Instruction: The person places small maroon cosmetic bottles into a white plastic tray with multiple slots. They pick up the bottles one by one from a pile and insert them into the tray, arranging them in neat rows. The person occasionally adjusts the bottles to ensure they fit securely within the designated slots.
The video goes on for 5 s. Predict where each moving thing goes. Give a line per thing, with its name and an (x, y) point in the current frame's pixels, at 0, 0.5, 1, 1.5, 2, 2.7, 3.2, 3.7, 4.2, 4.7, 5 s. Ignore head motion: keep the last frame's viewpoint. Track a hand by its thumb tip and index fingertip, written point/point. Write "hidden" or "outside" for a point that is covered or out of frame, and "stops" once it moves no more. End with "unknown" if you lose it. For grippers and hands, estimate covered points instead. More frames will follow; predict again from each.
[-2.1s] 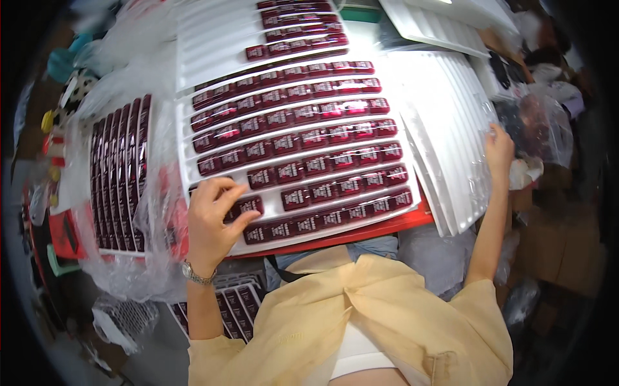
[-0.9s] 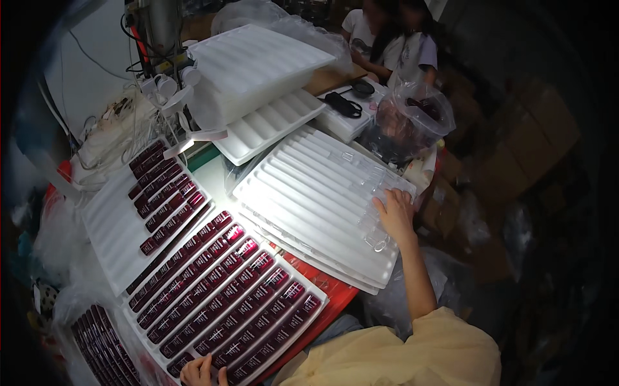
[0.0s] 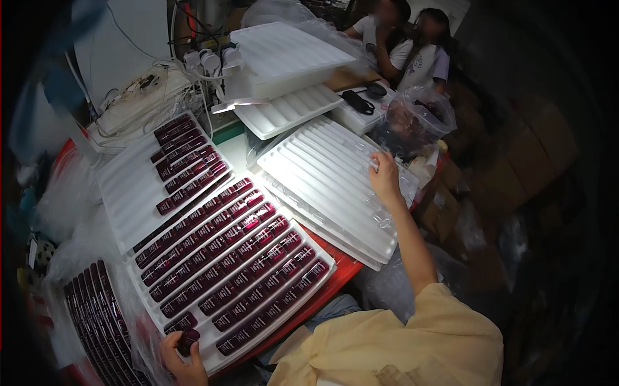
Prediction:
maroon cosmetic bottle: (188, 341) (235, 324) (208, 331) stops
maroon cosmetic bottle: (184, 348) (184, 348) (184, 348) (184, 348) (184, 348) (184, 348) (184, 348) (184, 348) (185, 348) (214, 348) (196, 340)
maroon cosmetic bottle: (187, 321) (187, 321) (187, 321) (223, 314) (244, 299) (183, 316) (192, 316) stops
maroon cosmetic bottle: (173, 329) (173, 329) (173, 329) (173, 329) (173, 329) (174, 330) (174, 331) (187, 311) (179, 325) stops
clear plastic insert: hidden hidden hidden (283, 224) (242, 286) hidden hidden hidden hidden hidden hidden
left hand: (198, 346)/(183, 334) (256, 325)/(232, 312) (216, 339)/(203, 325) (233, 324)/(211, 307) (257, 312)/(239, 292) (191, 326)/(178, 310) (180, 336)/(166, 323) (197, 313)/(180, 302) (192, 340)/(174, 325) (225, 350)/(206, 339) (207, 346)/(190, 335)
right hand: (366, 172)/(366, 161) (254, 326)/(241, 309) (364, 172)/(367, 160) (291, 220)/(278, 209) (257, 287)/(253, 282) (344, 143)/(345, 135) (322, 146)/(319, 142) (187, 308)/(177, 294) (219, 321)/(213, 312) (214, 344)/(198, 317) (341, 171)/(344, 156)

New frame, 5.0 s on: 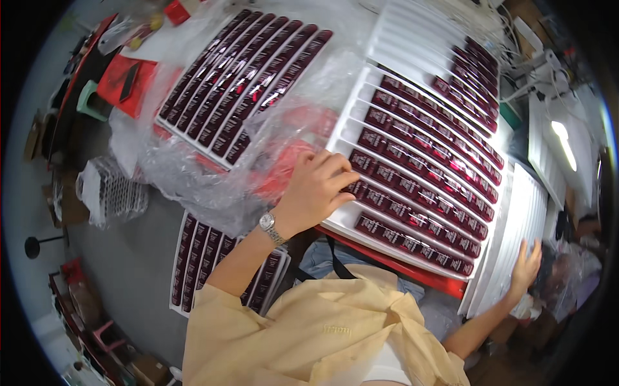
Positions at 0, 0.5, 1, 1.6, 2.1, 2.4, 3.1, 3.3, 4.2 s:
maroon cosmetic bottle: hidden hidden (255, 118) (348, 186) (355, 216) (352, 216) (365, 217) stops
maroon cosmetic bottle: hidden hidden hidden (312, 193) (324, 225) (329, 222) (426, 242) (437, 240) (414, 67)
left hand: (347, 200)/(353, 177) (242, 112)/(230, 104) (265, 122)/(252, 111) (341, 190)/(322, 178) (344, 222)/(335, 214) (336, 220)/(331, 207) (421, 253)/(432, 231) (435, 253)/(443, 223) (418, 71)/(427, 54)
right hand: (523, 241)/(532, 237) (514, 262)/(517, 262) (518, 277)/(523, 276) (522, 256)/(526, 247) (399, 228)/(404, 208) (522, 266)/(528, 262) (477, 258)/(496, 244) (429, 265)/(453, 236) (523, 268)/(528, 265)

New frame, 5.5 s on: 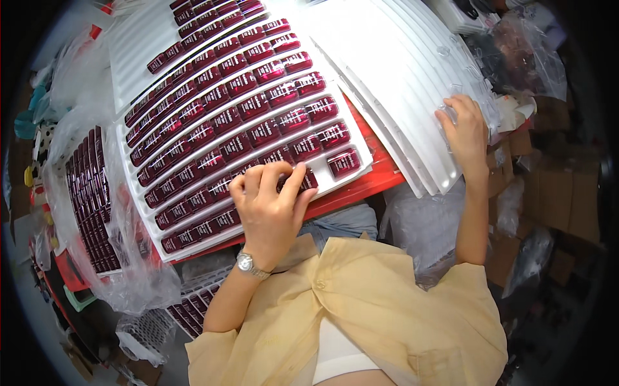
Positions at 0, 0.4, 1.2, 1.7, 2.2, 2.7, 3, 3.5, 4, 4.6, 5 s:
maroon cosmetic bottle: (343, 162) (321, 187) (344, 161) stops
maroon cosmetic bottle: (304, 180) (303, 188) (302, 207) (315, 175) stops
maroon cosmetic bottle: hidden hidden hidden (294, 185) (275, 225) (285, 189) stops
maroon cosmetic bottle: hidden hidden hidden hidden hidden (289, 232) (246, 206) (254, 204) stops
maroon cosmetic bottle: (226, 220) (226, 220) (226, 220) (226, 220) (226, 220) (226, 220) (222, 221) (216, 221) (215, 206) (216, 221) (227, 218)
clear plastic insert: hidden hidden hidden hidden hidden hidden hidden hidden (261, 156) (268, 150) (225, 216)
left hand: (314, 191)/(304, 165) (334, 200)/(315, 170) (306, 219)/(293, 193) (300, 200)/(286, 174) (286, 235)/(272, 211) (310, 248)/(295, 217) (260, 218)/(244, 198) (232, 229)/(217, 207) (245, 208)/(217, 188) (239, 225)/(222, 204) (221, 243)/(201, 222)
right hand: (443, 110)/(449, 95) (330, 172)/(337, 150) (318, 224)/(319, 191) (454, 141)/(458, 130) (285, 238)/(297, 209) (293, 233)/(315, 214) (442, 141)/(463, 112) (456, 138)/(457, 124) (262, 137)/(260, 119) (260, 143)/(254, 132) (228, 207)/(227, 201)

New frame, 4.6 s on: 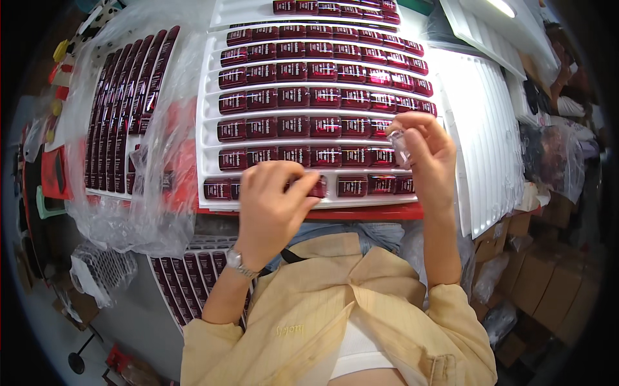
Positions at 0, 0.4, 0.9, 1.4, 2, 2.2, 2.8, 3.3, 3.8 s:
maroon cosmetic bottle: (217, 189) (217, 189) (217, 189) (217, 189) (218, 189) (216, 188) (284, 223) (243, 196) (245, 188)
maroon cosmetic bottle: (311, 186) (324, 188) (324, 188) (324, 188) (324, 188) (324, 188) (324, 188) (324, 188) hidden
maroon cosmetic bottle: hidden (286, 193) (294, 188) (303, 187) stops
maroon cosmetic bottle: hidden hidden hidden (304, 217) (264, 189) stops
clear plastic insert: (399, 147) (339, 186) hidden hidden hidden hidden hidden hidden hidden
clear plastic insert: hidden hidden hidden hidden hidden (503, 121) (308, 218) (255, 192) hidden
clear plastic insert: hidden hidden hidden hidden hidden hidden hidden (355, 191) (296, 83)
left hand: (314, 200)/(315, 173) (291, 211)/(281, 181) (287, 205)/(285, 176) (308, 227)/(299, 198) (221, 202)/(213, 176) (229, 202)/(212, 179) (296, 237)/(278, 213) (256, 212)/(239, 189) (123, 178)/(112, 167)
right hand: (396, 138)/(391, 126) (349, 178)/(347, 172) (370, 135)/(362, 128) (334, 198)/(339, 136) (503, 123)/(505, 119) (499, 110)/(497, 106) (320, 210)/(313, 204) (373, 182)/(358, 174) (296, 46)/(267, 65)

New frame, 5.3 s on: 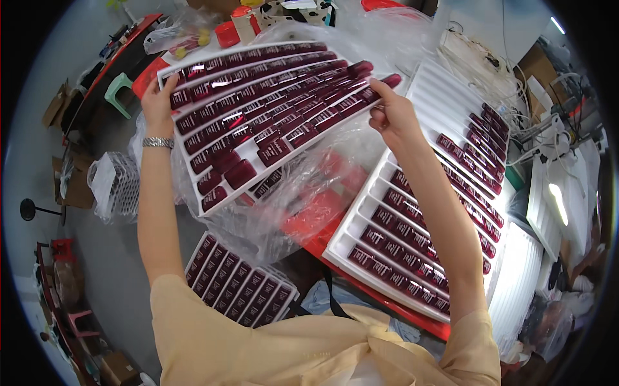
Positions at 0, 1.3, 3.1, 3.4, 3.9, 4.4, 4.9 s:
white slotted tray of maroon bottles: (271, 114) (429, 233) (428, 239) stops
maroon cosmetic bottle: (390, 82) (510, 272) stops
maroon cosmetic bottle: hidden hidden hidden (489, 278) (474, 301) (475, 264) (458, 286)
maroon cosmetic bottle: hidden hidden hidden (499, 279) (484, 309) (482, 267) (473, 284)
clear plastic insert: hidden hidden hidden hidden (500, 336) (501, 303) (470, 300)
left hand: (176, 74)/(173, 70) (406, 116)/(399, 113) (472, 282)/(479, 277) (493, 287)/(499, 274) (479, 318)/(487, 302) (484, 275)/(484, 261) (467, 300)/(479, 278)
right hand: (372, 82)/(375, 96) (465, 313)/(463, 310) (511, 269)/(519, 259) (491, 336)/(498, 333) (503, 341)/(506, 340) (495, 305)/(501, 300) (469, 304)/(476, 297)

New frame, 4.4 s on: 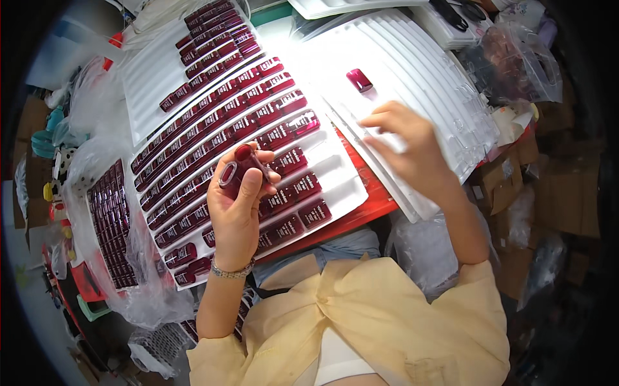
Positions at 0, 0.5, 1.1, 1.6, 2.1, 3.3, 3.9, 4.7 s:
maroon cosmetic bottle: (229, 176) (270, 195) (310, 216) (334, 185) (296, 142) (178, 80) stops
maroon cosmetic bottle: (249, 159) (282, 173) (329, 209) (361, 183) (317, 127) (173, 60) (171, 60) (167, 59)
clear plastic insert: (372, 130) (330, 172) (346, 177) (362, 182) hidden hidden hidden hidden
left hand: (254, 167)/(255, 146) (303, 190)/(282, 159) (342, 231)/(342, 195) (360, 198)/(352, 169) (312, 145)/(309, 120) (192, 71)/(173, 57) (164, 52)/(152, 57) (373, 85)/(363, 56)
right hand: (369, 141)/(365, 129) (337, 175)/(331, 162) (341, 207)/(334, 190) (390, 169)/(385, 142) (441, 124)/(440, 119) (395, 112)/(389, 113) (476, 149)/(488, 140) (425, 80)/(419, 67)

